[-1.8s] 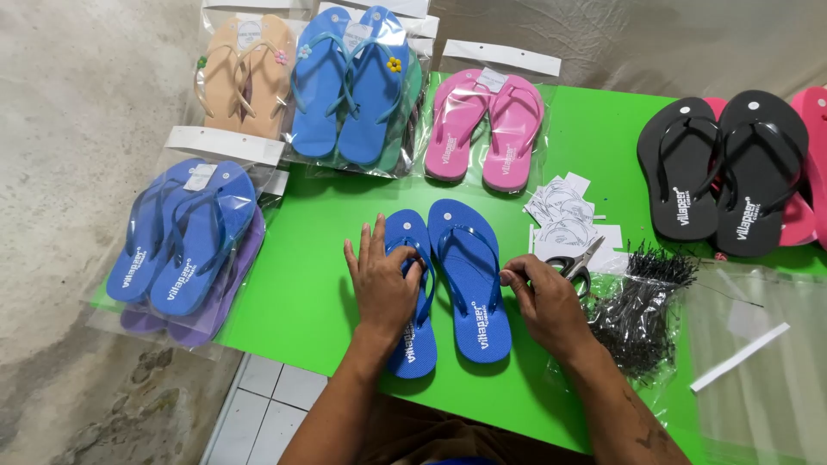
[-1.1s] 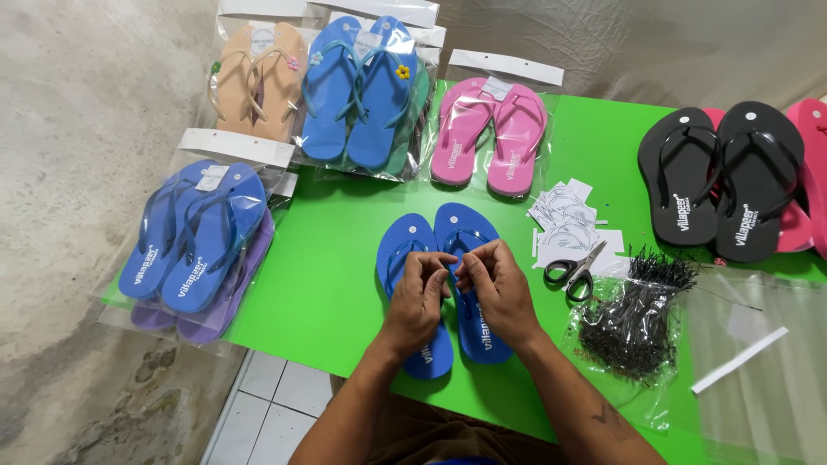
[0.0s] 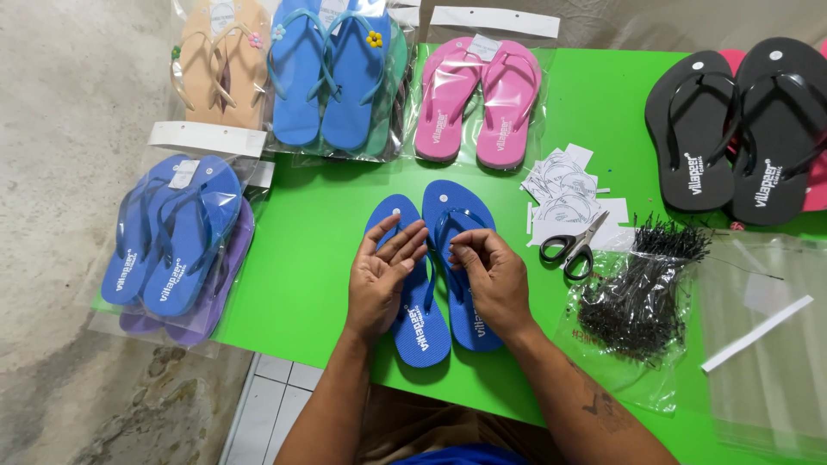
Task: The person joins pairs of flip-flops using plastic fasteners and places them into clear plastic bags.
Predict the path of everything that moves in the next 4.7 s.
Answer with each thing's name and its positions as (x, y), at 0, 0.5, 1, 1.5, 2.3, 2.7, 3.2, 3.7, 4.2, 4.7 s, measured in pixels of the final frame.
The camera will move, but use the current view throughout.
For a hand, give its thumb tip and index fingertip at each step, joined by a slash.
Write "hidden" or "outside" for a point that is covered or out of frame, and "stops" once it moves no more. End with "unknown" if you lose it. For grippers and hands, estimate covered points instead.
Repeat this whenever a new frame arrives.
left hand: (417, 260)/(399, 218) (422, 250)/(419, 242) (423, 250)/(420, 233) (426, 247)/(429, 240) (435, 255)/(436, 247) (435, 253)/(434, 245) (432, 250)/(433, 246) (435, 254)/(435, 246) (431, 250)/(434, 249) (434, 251)/(438, 253)
right hand: (459, 244)/(453, 243) (461, 243)/(454, 242) (458, 244)/(452, 244) (444, 253)/(448, 239) stops

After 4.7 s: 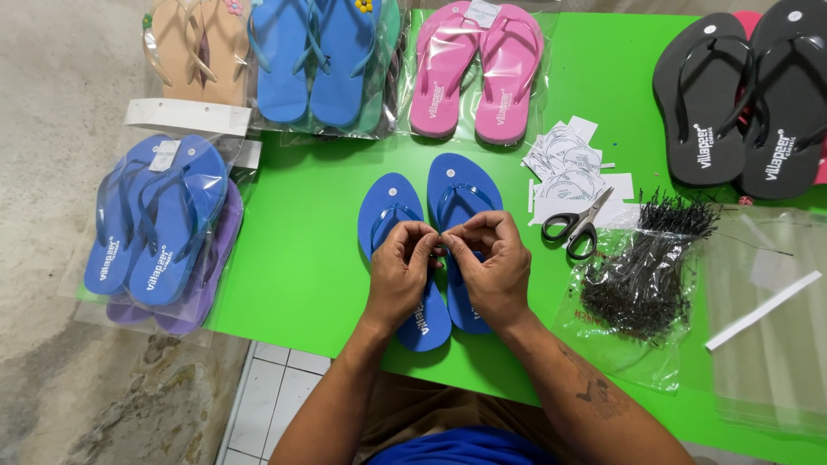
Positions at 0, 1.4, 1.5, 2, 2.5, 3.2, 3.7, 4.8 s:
blue flip-flop: (406, 264) (406, 264) (406, 264) (406, 264) (406, 264) (393, 260) (397, 262) (420, 114)
blue flip-flop: (469, 243) (469, 243) (469, 243) (469, 243) (469, 243) (468, 247) (457, 254) (475, 140)
left hand: (431, 233)/(436, 235) (428, 232)/(434, 235) (430, 231)/(435, 235) (432, 233)/(437, 238) (430, 233)/(435, 235) (436, 240)/(423, 239) (468, 252)/(404, 215) (469, 105)/(443, 68)
right hand: (446, 234)/(466, 227) (441, 235)/(441, 236) (444, 234)/(444, 237) (441, 235)/(442, 240) (444, 232)/(442, 227) (470, 219)/(468, 221) (473, 224)/(484, 216) (538, 201)/(524, 205)

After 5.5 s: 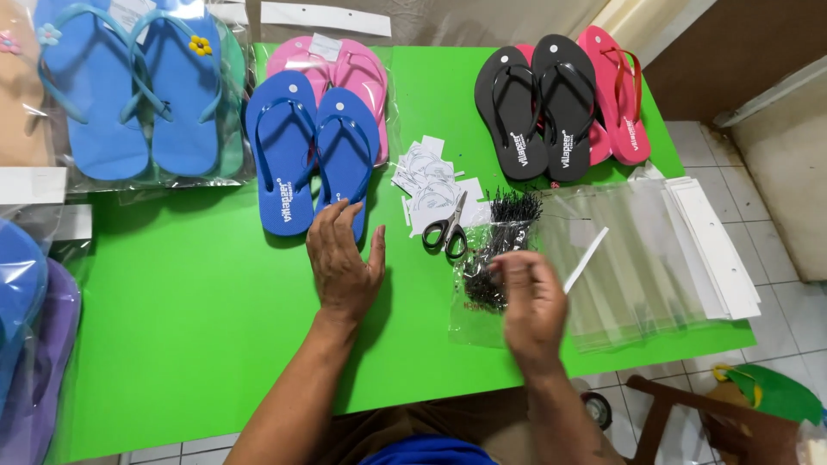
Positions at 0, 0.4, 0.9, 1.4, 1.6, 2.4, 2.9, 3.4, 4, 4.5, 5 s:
white paper strip: (585, 260) (580, 263) (576, 214) (451, 212) stops
clear plastic bag with white header: (638, 258) (638, 258) (638, 258) (638, 258) (638, 258) (674, 258) (686, 261) (698, 264) (487, 292) (275, 302) (248, 328)
left hand: (380, 227)/(358, 206) (376, 225)/(357, 206) (375, 226)/(359, 208) (381, 231)/(366, 211) (466, 276)/(458, 251) (594, 359)/(578, 305) (657, 291)/(607, 290) (633, 268)/(617, 284) (367, 327)/(375, 337) (92, 349)/(93, 370) (376, 293)/(329, 280)
right hand: (518, 257)/(496, 262) (557, 260)/(592, 260) (563, 234)/(569, 240) (493, 198)/(493, 195) (580, 267)/(595, 253) (625, 288)/(622, 291) (637, 299)/(635, 302) (693, 363)/(603, 316) (594, 341)/(592, 306) (406, 314)/(397, 333) (366, 335)/(368, 341)

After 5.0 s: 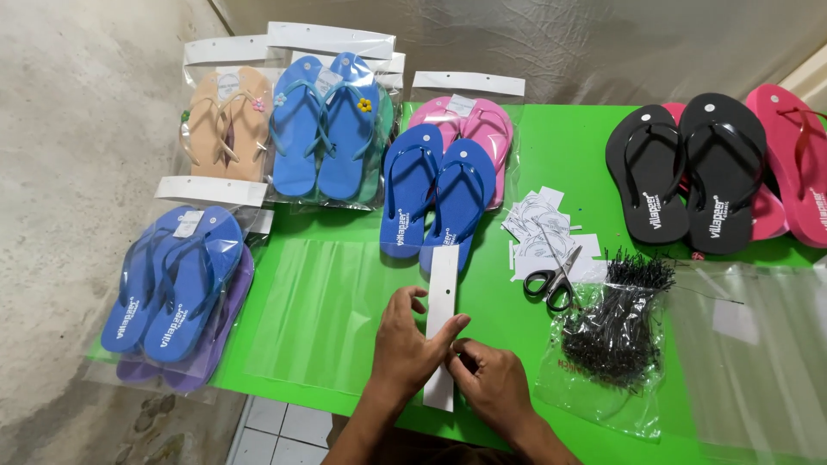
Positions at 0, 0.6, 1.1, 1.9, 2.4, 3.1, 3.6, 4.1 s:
blue flip-flop: (408, 190) (408, 190) (408, 190) (414, 184) (462, 156) (418, 257) (437, 286) (437, 292)
blue flip-flop: (457, 207) (457, 207) (457, 207) (461, 205) (527, 177) (494, 263) (516, 290) (514, 298)
left hand: (463, 318)/(425, 298) (452, 311)/(423, 292) (430, 303)/(410, 290) (403, 224)/(386, 220) (424, 211)/(417, 197) (439, 344)/(430, 323) (473, 378)/(454, 354) (473, 381)/(452, 356)
right hand: (447, 356)/(448, 363) (443, 347)/(438, 345) (449, 325)/(454, 332) (464, 246)/(474, 245) (492, 232)/(503, 227) (496, 314)/(491, 298) (521, 346)/(513, 330) (521, 351)/(512, 338)

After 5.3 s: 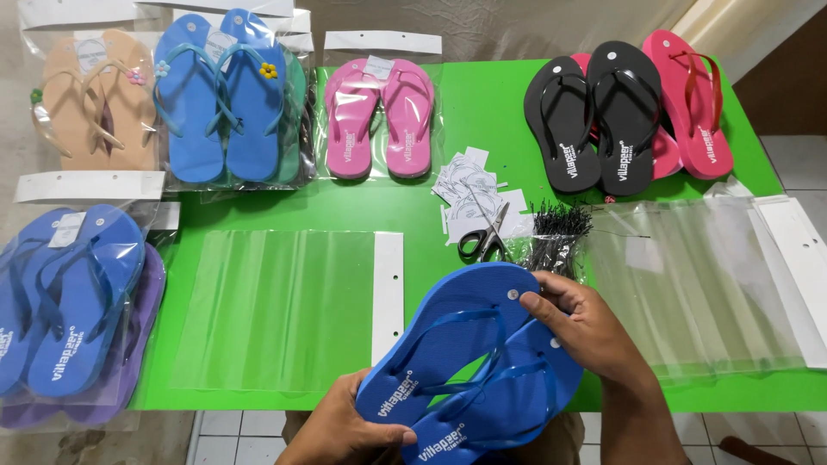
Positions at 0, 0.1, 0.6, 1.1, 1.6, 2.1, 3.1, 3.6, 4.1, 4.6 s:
blue flip-flop: (446, 338) (445, 339) (527, 313) (546, 310) (529, 296) (460, 259) (438, 266) (409, 289) (380, 288) (378, 287)
blue flip-flop: (498, 400) (498, 400) (545, 403) (551, 396) (545, 387) (484, 334) (443, 349) (412, 365) (377, 362) (377, 366)
clear plastic bag with white header: (289, 310) (289, 310) (292, 312) (294, 312) (288, 311) (283, 313) (300, 314) (294, 295) (290, 277) (300, 275)
left hand: (417, 439)/(410, 397) (418, 439)/(414, 394) (395, 310)/(396, 302) (406, 298)/(378, 267) (374, 305)/(368, 272) (374, 302)/(367, 279) (392, 299)/(395, 267) (381, 292)/(375, 255) (367, 282)/(373, 264) (372, 275)/(374, 284)
right hand: (522, 296)/(505, 288) (529, 300)/(512, 302) (619, 306)/(602, 303) (630, 313)/(627, 314) (617, 292)/(612, 288) (547, 239)/(545, 246) (517, 274)/(519, 275) (491, 304)/(483, 286) (454, 329)/(436, 331) (451, 313)/(444, 347)

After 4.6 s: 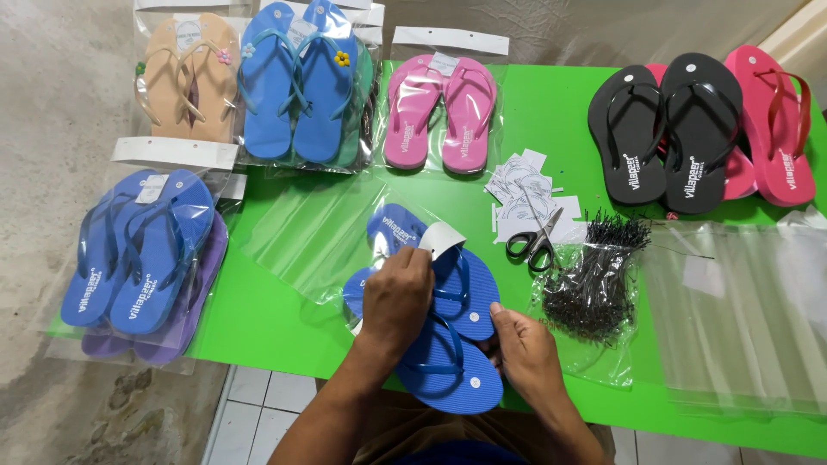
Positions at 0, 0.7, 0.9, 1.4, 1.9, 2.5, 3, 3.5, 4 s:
blue flip-flop: (435, 269) (419, 255) (419, 255) (419, 255) (408, 245) stops
blue flip-flop: (424, 344) (418, 342) (413, 329) (405, 321) (411, 326) (411, 326) (405, 338) (398, 332) (406, 316)
clear plastic bag with white header: (349, 256) (357, 248) (361, 248) (353, 261) (353, 259) (367, 267) (370, 263) (370, 260) (376, 253)
left hand: (420, 261)/(422, 270) (399, 315)/(396, 318) (399, 318)/(397, 323) (431, 308)/(414, 287) (426, 256)/(423, 235) (459, 293)/(466, 271) (413, 337)/(409, 320) (414, 323)/(411, 310) (406, 332)/(398, 313)
right hand: (494, 308)/(482, 341) (471, 381)/(470, 347) (458, 370)/(459, 354) (462, 320)/(486, 299) (457, 308)/(468, 296) (471, 302)/(480, 293) (450, 396)/(467, 360) (463, 358)/(461, 341) (455, 355)/(440, 352)

